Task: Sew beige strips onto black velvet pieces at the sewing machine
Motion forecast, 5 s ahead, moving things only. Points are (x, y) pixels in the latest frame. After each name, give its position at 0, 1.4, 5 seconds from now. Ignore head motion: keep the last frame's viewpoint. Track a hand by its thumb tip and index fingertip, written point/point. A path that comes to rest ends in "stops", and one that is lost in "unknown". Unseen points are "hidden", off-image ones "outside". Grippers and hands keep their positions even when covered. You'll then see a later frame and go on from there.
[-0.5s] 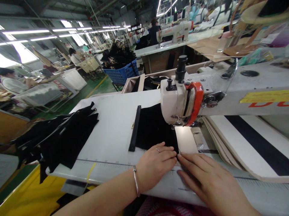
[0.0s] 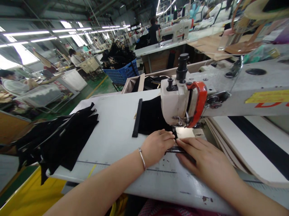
black velvet piece with zipper: (153, 117) (151, 109) hidden
beige panel: (257, 146) (257, 146) (188, 177)
left hand: (172, 145)/(176, 144) (168, 132)/(173, 132) (176, 147)/(180, 138)
right hand: (182, 154)/(178, 143) (179, 146)/(176, 133) unknown

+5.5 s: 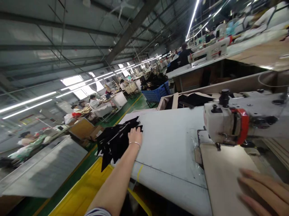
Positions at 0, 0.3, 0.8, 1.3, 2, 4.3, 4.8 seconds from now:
beige panel: (248, 210) (247, 209) (245, 207) (247, 215) outside outside (261, 206)
black velvet piece with zipper: (129, 141) (128, 144) (144, 146) (184, 183) (206, 193) (208, 189) (207, 190)
left hand: (146, 134)/(147, 130) (137, 142)/(136, 138) (149, 135)/(151, 143) (194, 147)/(191, 145) (210, 147)/(211, 149) outside (227, 186)/(235, 173)

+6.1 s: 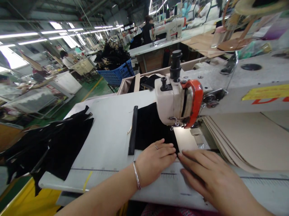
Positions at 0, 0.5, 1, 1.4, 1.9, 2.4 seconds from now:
beige panel: (186, 140) (184, 137) (181, 132) stops
black velvet piece with zipper: (151, 129) (151, 123) (148, 116) (147, 111) stops
left hand: (171, 161)/(178, 158) (168, 153)/(176, 150) (167, 141)/(173, 139) (166, 134)/(173, 131) stops
right hand: (188, 170)/(180, 158) (187, 163)/(181, 153) (182, 154)/(177, 140) (179, 144)/(175, 131) stops

